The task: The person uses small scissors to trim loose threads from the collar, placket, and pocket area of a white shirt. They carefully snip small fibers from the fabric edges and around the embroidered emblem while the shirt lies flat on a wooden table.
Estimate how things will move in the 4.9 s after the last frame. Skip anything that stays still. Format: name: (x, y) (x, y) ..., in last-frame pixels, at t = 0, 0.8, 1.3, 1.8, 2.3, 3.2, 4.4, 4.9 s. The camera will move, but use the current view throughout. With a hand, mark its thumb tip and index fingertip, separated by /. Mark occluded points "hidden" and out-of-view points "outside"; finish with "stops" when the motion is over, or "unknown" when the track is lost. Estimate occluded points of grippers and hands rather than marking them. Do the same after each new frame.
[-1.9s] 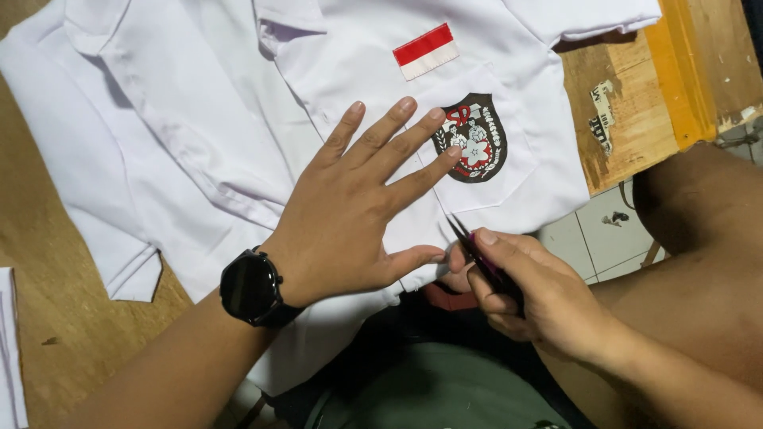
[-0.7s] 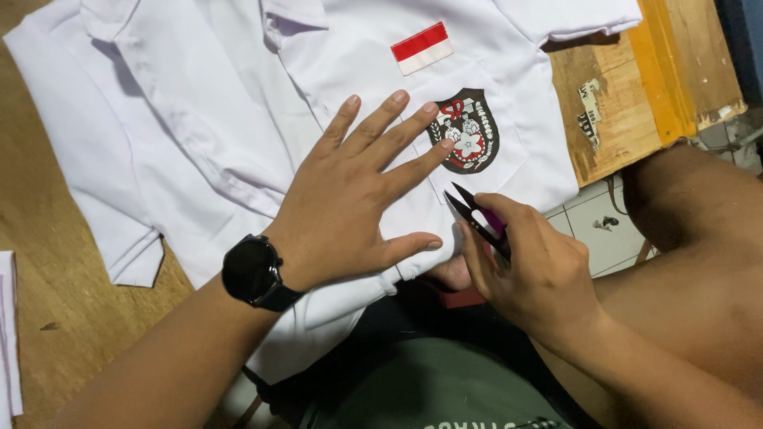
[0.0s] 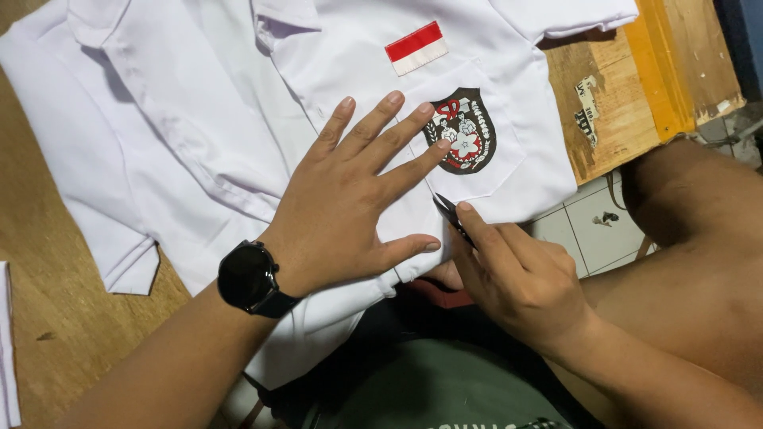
black and magenta thread snips: (458, 224) (453, 220) (451, 220) (453, 223) (461, 224) (453, 217) (512, 222) (481, 225)
right hand: (451, 230)/(463, 207) (452, 226)/(459, 206) (459, 233)/(457, 208) (459, 234)/(463, 214) (470, 231)/(468, 208) (456, 228)/(460, 201) (488, 219)/(502, 196) (465, 228)/(477, 202)

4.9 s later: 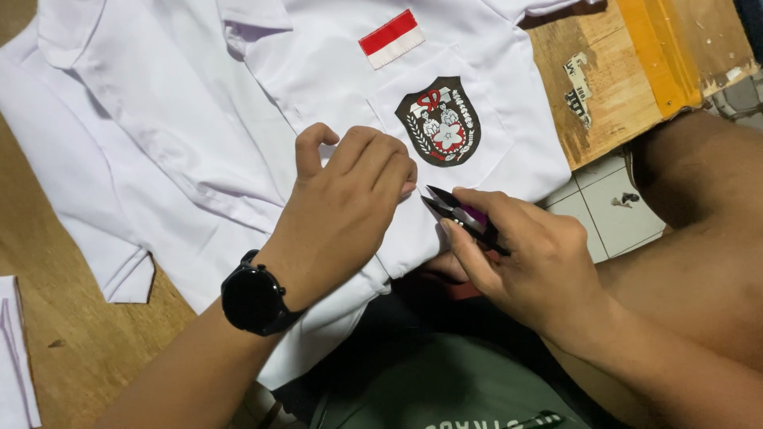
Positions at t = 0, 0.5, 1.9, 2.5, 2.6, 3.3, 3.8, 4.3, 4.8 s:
black and magenta thread snips: (466, 219) (474, 218) (462, 210) (498, 203) (566, 184) (736, 146) (440, 155) (447, 174) (408, 193)
left hand: (399, 166)/(394, 183) (398, 166)/(399, 195) (411, 161)/(402, 179) (390, 161)/(396, 179) (371, 159)/(382, 171) (595, 286)/(636, 252) (443, 218)/(360, 112) (461, 251)/(357, 118) (447, 243)/(360, 120)
right hand: (450, 224)/(461, 196) (456, 222)/(469, 192) (447, 216)/(453, 189) (477, 205)/(482, 179) (527, 181)/(536, 151) (705, 155)/(733, 97) (457, 174)/(404, 125) (472, 192)/(404, 165) (433, 206)/(426, 175)

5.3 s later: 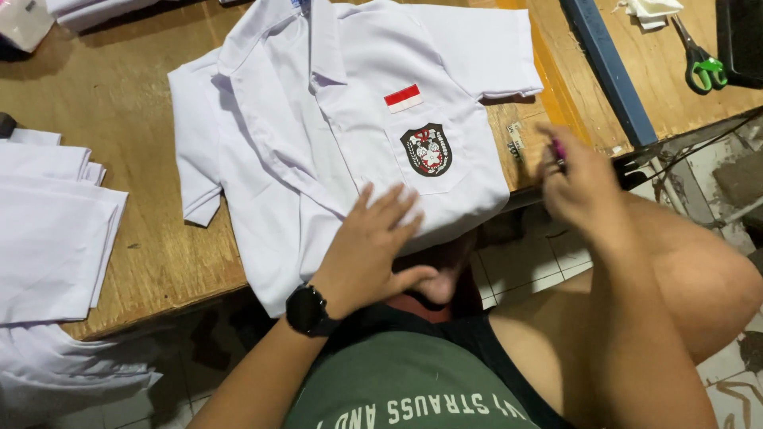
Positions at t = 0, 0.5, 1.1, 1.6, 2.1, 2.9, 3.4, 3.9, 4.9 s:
black and magenta thread snips: (558, 153) (456, 185) (386, 203) (354, 212) (351, 200) (365, 179) (348, 199) (347, 201) (356, 198)
white short-sleeved shirt with emblem: (339, 148) (339, 148) (345, 156) (344, 154) (342, 156) (343, 152) (346, 151) (348, 153) (343, 163)
left hand: (437, 274)/(422, 220) (422, 284)/(413, 273) (336, 210)/(315, 227) (313, 212)/(315, 218) (314, 221)/(303, 214) (320, 201)/(319, 199) (310, 196)/(312, 201) (307, 192)/(314, 197) (304, 185)/(308, 179)
right hand: (552, 162)/(542, 128) (454, 194)/(431, 173) (367, 214)/(361, 203) (333, 220)/(327, 208) (330, 211)/(327, 212) (347, 200)/(348, 181) (352, 201)/(349, 198) (347, 207)/(350, 203) (342, 202)/(338, 203)

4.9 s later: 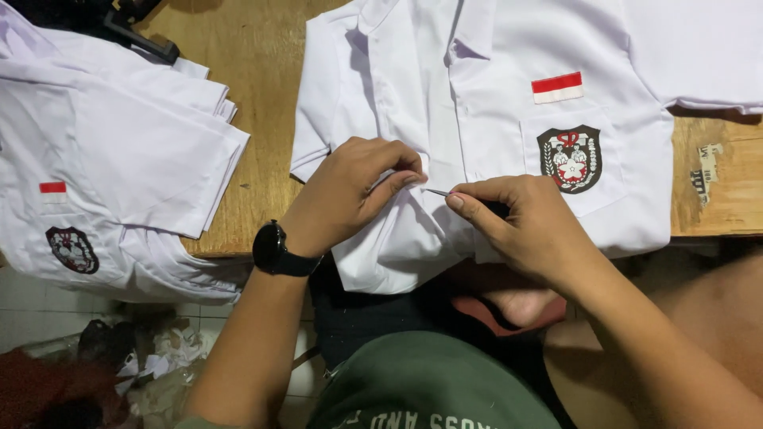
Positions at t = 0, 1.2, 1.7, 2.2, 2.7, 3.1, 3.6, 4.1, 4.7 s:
black and magenta thread snips: (467, 200) (467, 209) (466, 206) (464, 205) (464, 205) (464, 206) (463, 205) (524, 182) (538, 189)
left hand: (416, 175)/(422, 168) (432, 161)/(433, 167) (433, 161)/(434, 165) (433, 162)/(434, 166) (433, 160)/(432, 166) (433, 160)/(434, 166) (433, 159)/(434, 167) (436, 143)/(435, 152) (448, 197)/(458, 196)
right hand: (450, 202)/(445, 200) (458, 212)/(441, 217) (457, 210)/(439, 213) (458, 206)/(440, 217) (458, 205)/(438, 219) (459, 204)/(441, 222) (457, 204)/(438, 219) (496, 192)/(482, 198) (493, 195)/(499, 213)

